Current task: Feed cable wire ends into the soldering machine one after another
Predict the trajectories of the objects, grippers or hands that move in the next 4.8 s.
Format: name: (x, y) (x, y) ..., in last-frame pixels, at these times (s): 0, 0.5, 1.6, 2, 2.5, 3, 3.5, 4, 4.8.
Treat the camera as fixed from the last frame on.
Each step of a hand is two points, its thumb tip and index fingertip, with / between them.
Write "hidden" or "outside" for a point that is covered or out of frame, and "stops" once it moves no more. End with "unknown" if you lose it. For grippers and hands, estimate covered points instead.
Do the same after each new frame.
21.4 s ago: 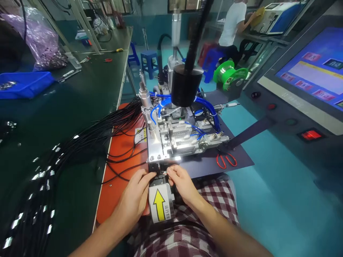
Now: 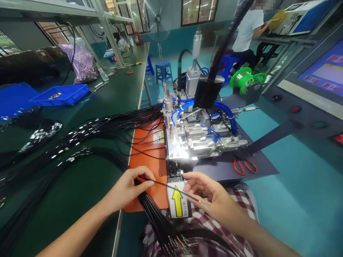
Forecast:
black cable with colored wire ends: (158, 183) (183, 182) (186, 177) (187, 177) (187, 177) (188, 179) (186, 178) (189, 180) (189, 180)
left hand: (153, 182)/(153, 184) (189, 184)/(193, 182) (190, 179)/(190, 184) (191, 179)/(189, 182) (190, 177)/(190, 183) (191, 179)/(189, 182) (188, 172)/(187, 178) (191, 180)/(191, 184) (192, 180)/(191, 182)
right hand: (190, 193)/(185, 180) (192, 183)/(190, 181) (193, 172)/(193, 177) (195, 173)/(195, 178) (196, 175)/(195, 179) (192, 178)/(194, 184) (190, 182)/(193, 190) (199, 171)/(196, 175) (195, 174)/(197, 179)

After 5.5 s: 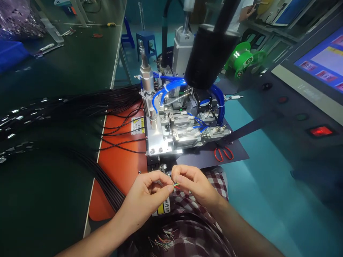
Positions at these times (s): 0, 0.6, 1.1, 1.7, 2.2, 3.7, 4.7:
black cable with colored wire ends: (173, 186) (167, 182) (165, 182) stops
left hand: (177, 185)/(174, 190) (170, 182)/(169, 188) (155, 209)/(160, 211) (166, 181)/(162, 187) stops
right hand: (176, 175)/(178, 185) (170, 183)/(172, 186) outside/(121, 238) (166, 183)/(168, 184) (165, 182)/(168, 184) stops

